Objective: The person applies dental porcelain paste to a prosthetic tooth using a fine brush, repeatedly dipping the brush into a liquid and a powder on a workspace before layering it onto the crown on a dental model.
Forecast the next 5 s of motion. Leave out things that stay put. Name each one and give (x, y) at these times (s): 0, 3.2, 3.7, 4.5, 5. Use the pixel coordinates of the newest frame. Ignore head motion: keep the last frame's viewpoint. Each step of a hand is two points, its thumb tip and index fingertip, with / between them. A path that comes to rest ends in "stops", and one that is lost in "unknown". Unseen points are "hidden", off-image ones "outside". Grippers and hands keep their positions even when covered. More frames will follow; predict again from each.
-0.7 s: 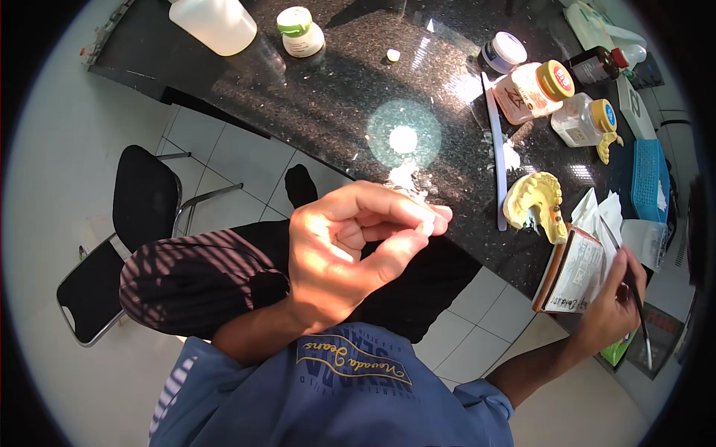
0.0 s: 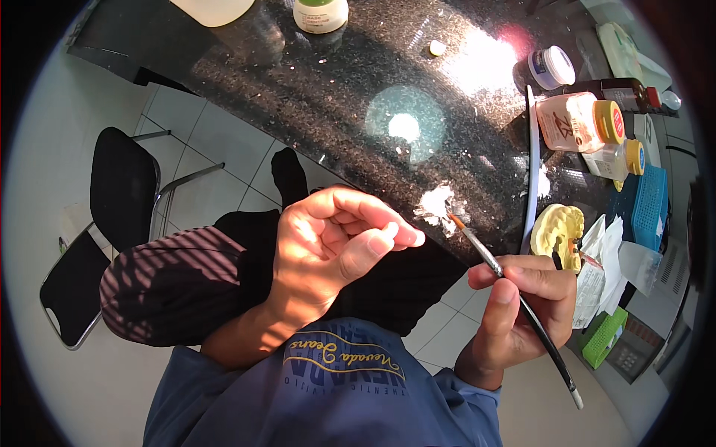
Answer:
fine brush with black handle: (520, 302) (472, 314) stops
right hand: (487, 276)/(515, 269) (440, 311)/(467, 302) (442, 308)/(469, 299) stops

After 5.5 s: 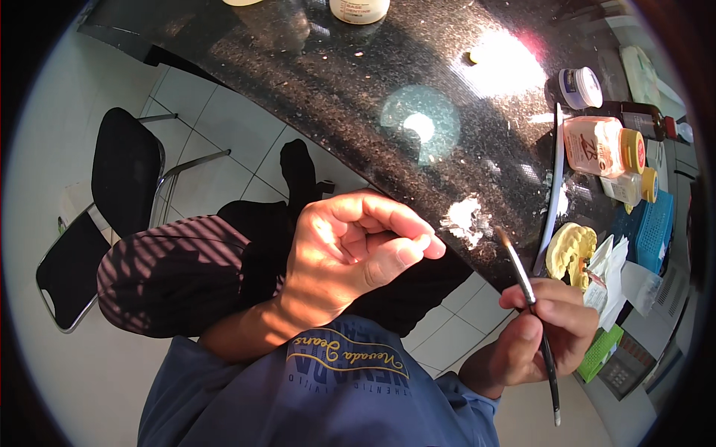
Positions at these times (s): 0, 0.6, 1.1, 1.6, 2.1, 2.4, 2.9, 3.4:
fine brush with black handle: (539, 324) (529, 319) (530, 323) (485, 327) (484, 326) (481, 328) (486, 325) (492, 327)
right hand: (516, 319)/(549, 302) (508, 303)/(530, 296) (503, 313)/(530, 301) (452, 326)/(487, 320) (454, 325)/(486, 319) (452, 325)/(484, 321) (456, 324)/(489, 318) (455, 326)/(496, 324)

